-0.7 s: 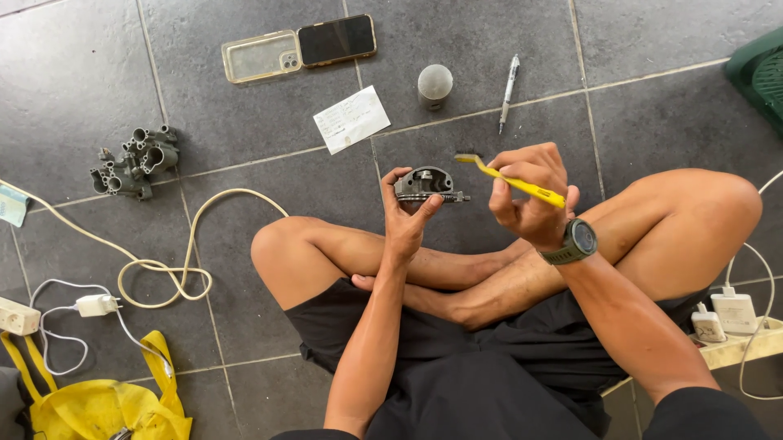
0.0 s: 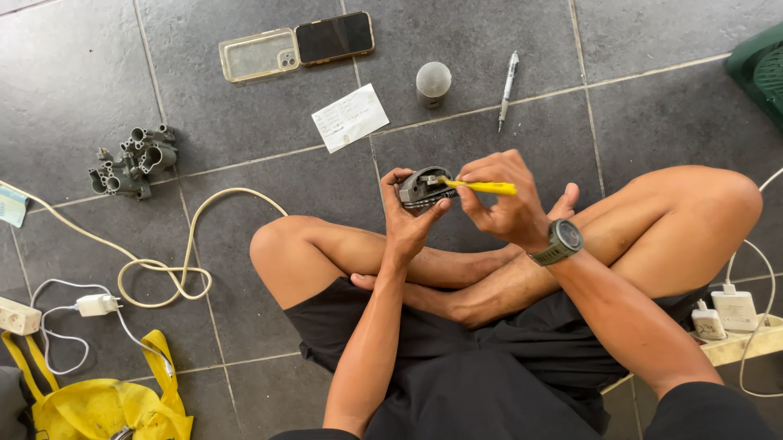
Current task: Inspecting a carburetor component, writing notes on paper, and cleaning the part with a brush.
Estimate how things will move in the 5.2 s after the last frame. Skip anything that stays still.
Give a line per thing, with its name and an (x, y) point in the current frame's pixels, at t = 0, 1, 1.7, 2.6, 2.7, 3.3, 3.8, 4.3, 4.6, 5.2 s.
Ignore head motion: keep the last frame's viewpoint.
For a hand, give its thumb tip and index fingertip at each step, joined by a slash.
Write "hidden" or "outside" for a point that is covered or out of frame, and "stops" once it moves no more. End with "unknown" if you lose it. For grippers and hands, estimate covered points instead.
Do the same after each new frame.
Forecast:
small gray metal carburetor part: (423, 188) (424, 187) (421, 188) (418, 186) (417, 186) (420, 187) (424, 191) (425, 240) (447, 314) (494, 408)
yellow toothbrush: (475, 186) (493, 175) (468, 177) (473, 187) (462, 193) (466, 189) (474, 186) (584, 288) outside outside
left hand: (448, 201)/(409, 173) (445, 198)/(407, 175) (443, 197)/(404, 177) (426, 191)/(401, 174) (427, 192)/(403, 175) (425, 192)/(405, 172) (425, 193)/(411, 173) (412, 246)/(415, 210) (442, 340)/(429, 264) outside/(469, 348)
right hand: (457, 185)/(462, 181) (477, 171)/(482, 170) (452, 176)/(457, 174) (458, 189)/(461, 185) (451, 190)/(451, 188) (450, 190)/(452, 184) (461, 186)/(464, 183) (572, 290)/(580, 278) outside/(572, 434) outside

